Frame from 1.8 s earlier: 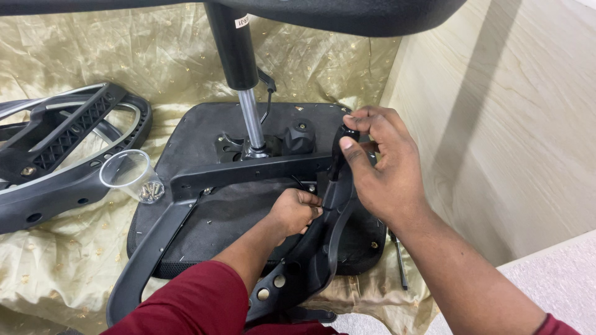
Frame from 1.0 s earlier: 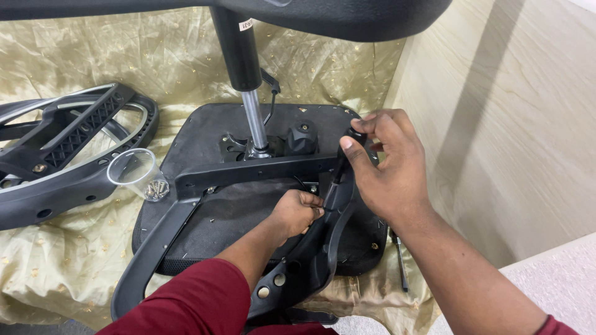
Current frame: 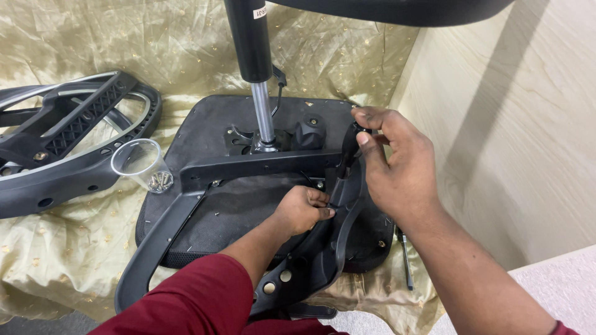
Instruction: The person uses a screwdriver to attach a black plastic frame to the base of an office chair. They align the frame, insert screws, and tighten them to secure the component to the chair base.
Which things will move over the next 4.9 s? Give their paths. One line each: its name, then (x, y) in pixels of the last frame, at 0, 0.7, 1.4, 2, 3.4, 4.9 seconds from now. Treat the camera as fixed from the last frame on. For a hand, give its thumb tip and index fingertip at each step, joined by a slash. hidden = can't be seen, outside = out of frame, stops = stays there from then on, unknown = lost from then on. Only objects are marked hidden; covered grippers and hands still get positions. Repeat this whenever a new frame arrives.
black-handled Phillips screwdriver: (346, 156) (346, 153) (348, 152) (346, 157) (378, 158) (352, 160)
right hand: (360, 135)/(360, 123) (354, 135)/(358, 123) (359, 126)/(361, 112) (355, 139)/(362, 127) (390, 151)/(403, 121) (363, 148)/(364, 130)

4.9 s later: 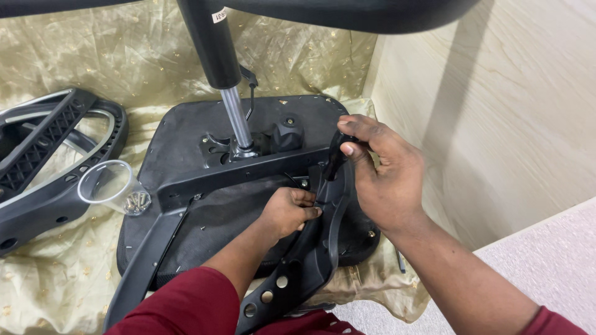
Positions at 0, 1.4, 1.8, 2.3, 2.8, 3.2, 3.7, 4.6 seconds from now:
black-handled Phillips screwdriver: (335, 158) (319, 167) (315, 170) (312, 174) (324, 173) (331, 173) (333, 165) (326, 158)
black plastic armrest frame: (242, 171) (254, 178) (254, 178) (252, 183) (253, 184) (253, 182) (252, 178) (251, 174)
right hand: (345, 144)/(344, 127) (331, 164)/(337, 143) (317, 163)/(336, 147) (306, 185)/(337, 173) (320, 172)/(358, 177) (332, 166)/(356, 159) (334, 160)/(346, 136) (335, 153)/(335, 128)

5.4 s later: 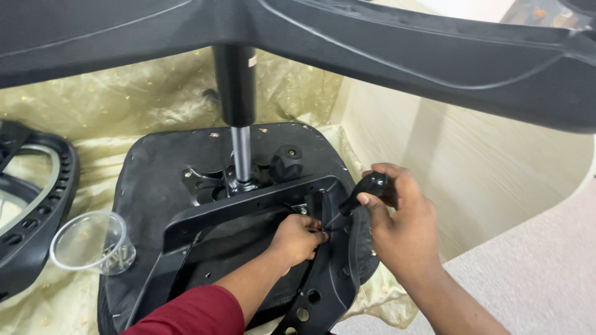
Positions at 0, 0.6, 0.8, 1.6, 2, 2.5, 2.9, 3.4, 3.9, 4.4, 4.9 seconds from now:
black-handled Phillips screwdriver: (357, 197) (354, 199) (352, 199) (375, 208) (380, 212) (378, 212) (378, 208) (382, 209) (377, 204) (366, 196) (360, 195)
right hand: (361, 194)/(376, 170) (361, 195)/(373, 167) (361, 194)/(371, 167) (398, 202)/(409, 175) (407, 206)/(417, 182) (399, 209)/(413, 186) (398, 204)/(413, 185) (413, 197)/(420, 176) (405, 187)/(411, 157) (392, 179)/(390, 164) (374, 177)/(379, 171)

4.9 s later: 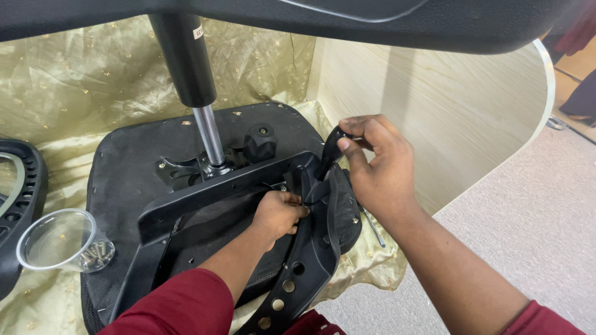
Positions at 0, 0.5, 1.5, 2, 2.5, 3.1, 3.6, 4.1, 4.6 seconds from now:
black-handled Phillips screwdriver: (328, 158) (319, 162) (314, 156) (322, 149) (326, 159) (328, 166) (328, 162) (330, 167) (332, 167)
right hand: (338, 139)/(343, 132) (320, 143)/(333, 138) (313, 142)/(329, 125) (324, 141)/(328, 116) (332, 147)/(348, 135) (328, 151)/(360, 156) (330, 149)/(349, 138) (330, 149)/(356, 142) (340, 153)/(358, 141)

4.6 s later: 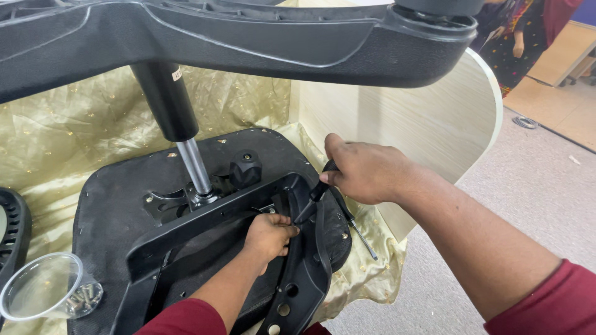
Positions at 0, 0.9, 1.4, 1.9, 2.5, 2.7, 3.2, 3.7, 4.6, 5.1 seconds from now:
black-handled Phillips screwdriver: (319, 190) (358, 244) (369, 256) (374, 249) (375, 252) (378, 264) (364, 237) (377, 238) (423, 249) (411, 236)
black plastic armrest frame: (212, 212) (237, 202) (220, 224) (242, 236) (275, 281) (302, 287) (333, 260) (341, 239) (448, 238) (442, 217)
left hand: (297, 230)/(292, 224) (292, 223)/(280, 218) (304, 237)/(299, 241) (313, 263)/(308, 260) (332, 322)/(327, 318) outside (368, 331)/(344, 324) (314, 310)/(304, 307) (295, 301)/(219, 275) (327, 282)/(306, 254)
right hand: (326, 176)/(343, 162) (384, 192)/(373, 200) (356, 202)/(353, 205) (331, 203)/(348, 195) (331, 263)/(337, 250) (341, 281)/(345, 263) (354, 266)/(355, 247) (366, 263)/(362, 248) (413, 272)/(401, 256) (386, 248)/(384, 233)

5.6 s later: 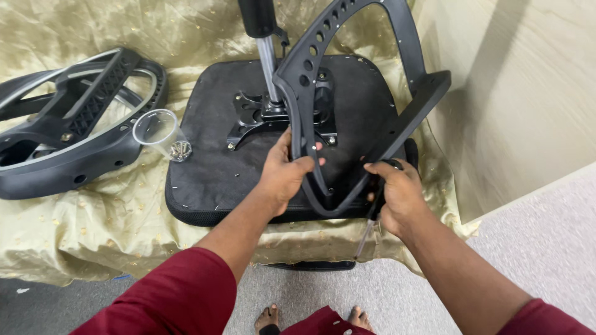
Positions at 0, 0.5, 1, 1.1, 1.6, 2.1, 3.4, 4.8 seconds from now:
black-handled Phillips screwdriver: (375, 208) (371, 213) (365, 223) (361, 222) (358, 216) (348, 188) (370, 208) (374, 226)
black plastic armrest frame: (406, 123) (370, 140) (371, 147) (374, 148) (380, 145) stops
small metal screw: (237, 175) (237, 175) (237, 175) (237, 175) hidden hidden (285, 196) (316, 164)
left hand: (312, 162)/(305, 122) (310, 147)/(292, 116) (314, 198)/(284, 158) (314, 197)/(285, 160) (239, 173)/(236, 163) (251, 184)/(254, 178) (276, 197)/(282, 195) (306, 160)/(315, 156)
right hand: (369, 165)/(369, 162) (354, 171)/(359, 173) (347, 177)/(360, 171) (343, 177)/(354, 169) (324, 167)/(331, 180) (322, 185)/(330, 175) (410, 213)/(410, 204) (394, 243)/(396, 269)

